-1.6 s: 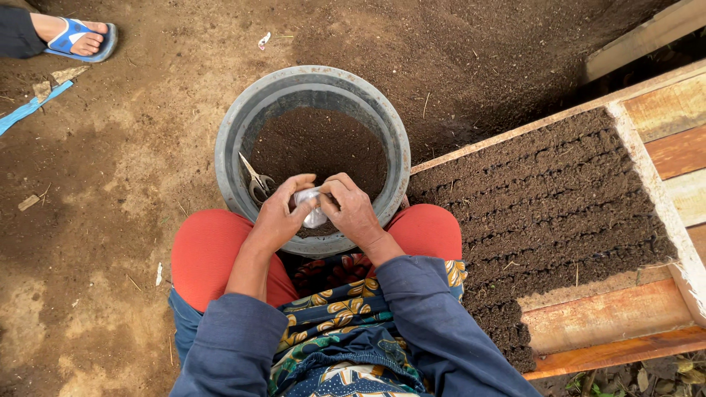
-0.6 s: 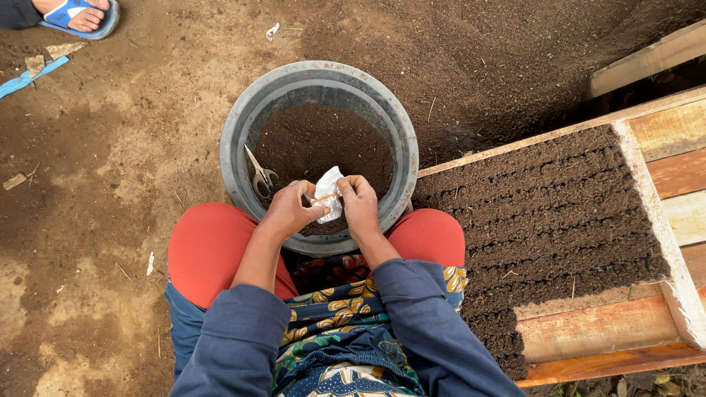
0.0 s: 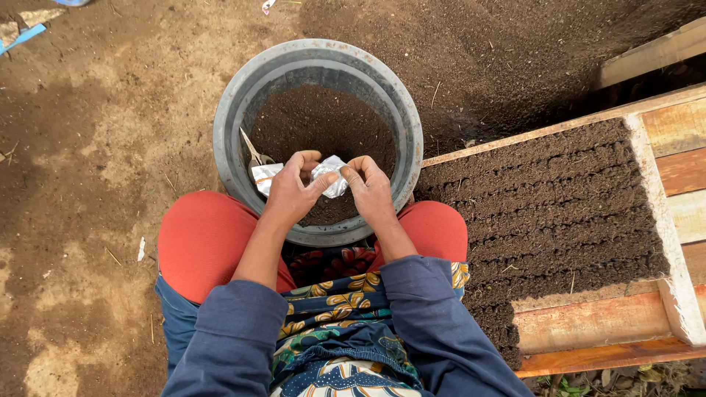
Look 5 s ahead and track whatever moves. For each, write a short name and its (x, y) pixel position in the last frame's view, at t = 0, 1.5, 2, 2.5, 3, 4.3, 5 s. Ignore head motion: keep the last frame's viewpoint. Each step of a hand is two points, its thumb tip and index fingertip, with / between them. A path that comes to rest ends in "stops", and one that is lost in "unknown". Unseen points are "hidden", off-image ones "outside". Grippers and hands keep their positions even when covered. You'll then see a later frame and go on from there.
loose stack of small plastic bags: (330, 176) (327, 189) (338, 220) (344, 220) (339, 220) (323, 222) (323, 222)
left hand: (335, 175)/(316, 156) (314, 169)/(316, 182) (333, 205)/(325, 207) (335, 208)/(327, 201) (331, 203)/(324, 200) (330, 174)/(328, 172) (329, 174)/(327, 165)
right hand: (342, 167)/(346, 171) (296, 130)/(304, 146) (282, 161)/(291, 152) (312, 121)/(310, 100) (335, 158)/(342, 158) (338, 179)/(343, 172) (343, 181)/(346, 184)

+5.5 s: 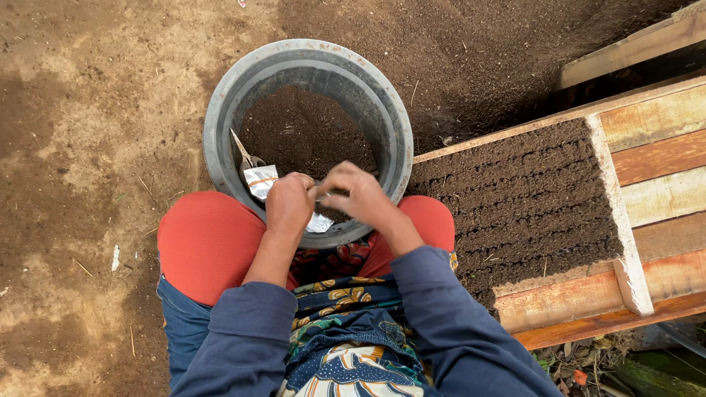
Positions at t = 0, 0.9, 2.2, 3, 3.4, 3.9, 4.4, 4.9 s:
small clear plastic seedling bag: (317, 191) (336, 187) (502, 252) (487, 288) hidden hidden hidden hidden
left hand: (317, 189)/(317, 194) (340, 190)/(336, 178) (451, 253)/(469, 236) (426, 216)/(421, 215) (299, 201)/(297, 202) (308, 205)/(293, 195) (311, 175)/(306, 186) (307, 170)/(311, 161)
right hand: (320, 198)/(321, 193) (354, 146)/(345, 152) (496, 259)/(506, 243) (483, 284)/(490, 289) (419, 203)/(417, 195) (338, 178)/(340, 176) (321, 178)/(328, 167) (327, 180)/(332, 180)

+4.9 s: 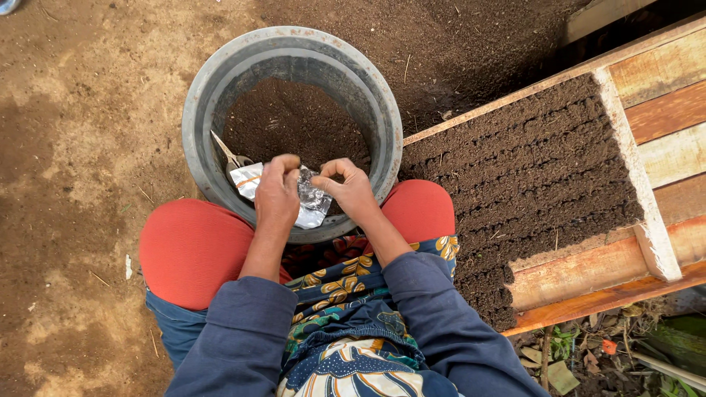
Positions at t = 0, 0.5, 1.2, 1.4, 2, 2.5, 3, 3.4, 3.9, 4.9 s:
small clear plastic seedling bag: (308, 185) (300, 181) (329, 178) (330, 175) (326, 170) (447, 209) (490, 300) (498, 286) hidden hidden
small clear plastic seedling bag: hidden (311, 197) (311, 197) (311, 197) (311, 197) (311, 197) (311, 197) (311, 197) (318, 179) (309, 190)
left hand: (294, 170)/(297, 160) (295, 180)/(304, 184) (329, 182)/(326, 168) (329, 183)/(325, 168) (320, 173)/(325, 159) (433, 219)/(444, 199) (485, 317)/(495, 301) (447, 216)/(459, 216) (313, 178)/(307, 171) (304, 167)/(313, 169)
right hand: (315, 177)/(320, 177) (300, 166)/(311, 133) (339, 124)/(330, 129) (333, 132)/(324, 142) (314, 178)/(312, 155) (455, 217)/(458, 198) (510, 293)/(512, 279) (492, 280)/(506, 278) (384, 181)/(395, 181) (311, 191)/(319, 186)

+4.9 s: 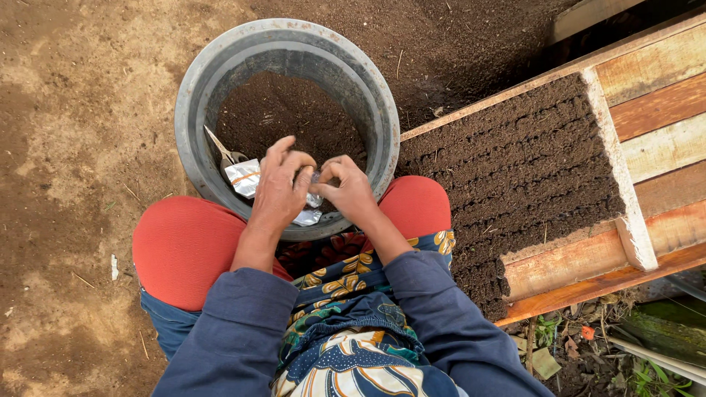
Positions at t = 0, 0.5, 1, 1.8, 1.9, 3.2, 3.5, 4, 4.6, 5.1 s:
small clear plastic seedling bag: (314, 187) (292, 183) (322, 181) (325, 176) (326, 171) (516, 302) (501, 296) hidden hidden hidden
left hand: (306, 165)/(314, 166) (287, 182)/(297, 188) (329, 186)/(331, 176) (332, 184)/(332, 164) (325, 175)/(333, 156) (483, 301)/(501, 300) (482, 300)/(482, 301) (503, 238)/(508, 235) (309, 173)/(302, 167) (314, 165)/(314, 163)
right hand: (311, 188)/(319, 183) (315, 206)/(315, 155) (343, 123)/(334, 127) (331, 189)/(321, 142) (326, 181)/(320, 146) (517, 305)/(516, 296) (504, 294)/(505, 287) (504, 239)/(503, 230) (325, 158)/(325, 145) (324, 167)/(328, 156)

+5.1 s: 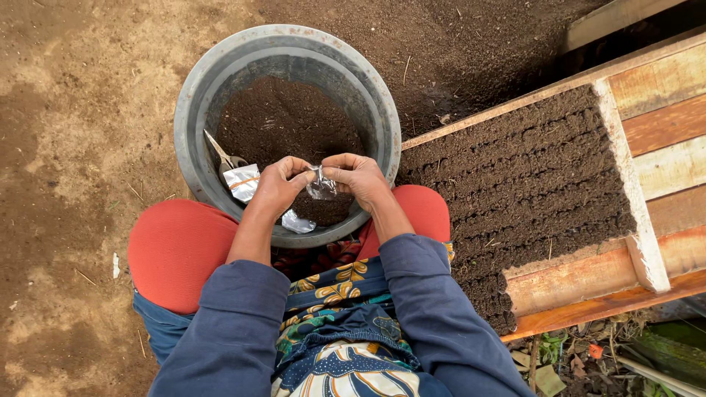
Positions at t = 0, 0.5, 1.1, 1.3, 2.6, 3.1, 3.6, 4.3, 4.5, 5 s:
small clear plastic seedling bag: (321, 183) (311, 181) (306, 180) (313, 179) (320, 181) (533, 257) (495, 278) hidden hidden hidden
left hand: (312, 171)/(312, 168) (307, 176)/(309, 181) (297, 179)/(308, 172) (312, 180)/(314, 169) (318, 195)/(317, 182) (480, 243)/(487, 245) (488, 287)/(482, 291) (290, 213)/(284, 207) (284, 201)/(277, 199) (286, 176)/(276, 170)
right hand: (321, 174)/(325, 162) (303, 189)/(317, 186) (311, 159)/(317, 150) (330, 124)/(327, 120) (320, 192)/(314, 169) (526, 259)/(534, 245) (502, 276)/(503, 272) (396, 178)/(393, 170) (355, 169)/(351, 163) (299, 180)/(308, 169)

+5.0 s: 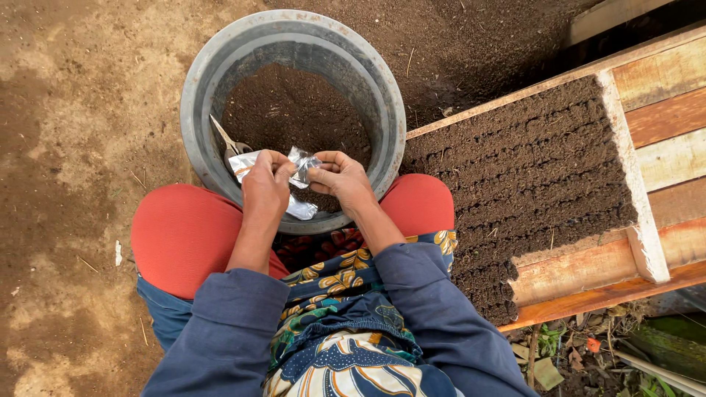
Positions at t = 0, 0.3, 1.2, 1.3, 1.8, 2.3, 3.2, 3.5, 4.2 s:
small clear plastic seedling bag: (302, 167) (309, 175) (298, 178) (287, 181) (316, 175) (322, 170) (327, 170) (352, 171) (513, 287)
left hand: (294, 166)/(284, 160) (315, 186)/(303, 178) (301, 184)/(297, 191) (288, 181)/(290, 188) (307, 172)/(318, 166) (326, 175)/(322, 162) (322, 189)/(321, 177) (354, 191)/(355, 175) (489, 291)/(497, 288)
right hand: (307, 170)/(315, 159) (315, 165)/(318, 159) (295, 194)/(302, 190) (289, 189)/(294, 188) (323, 134)/(328, 130) (335, 125)/(326, 132) (326, 176)/(319, 151) (355, 181)/(353, 164) (518, 293)/(521, 283)

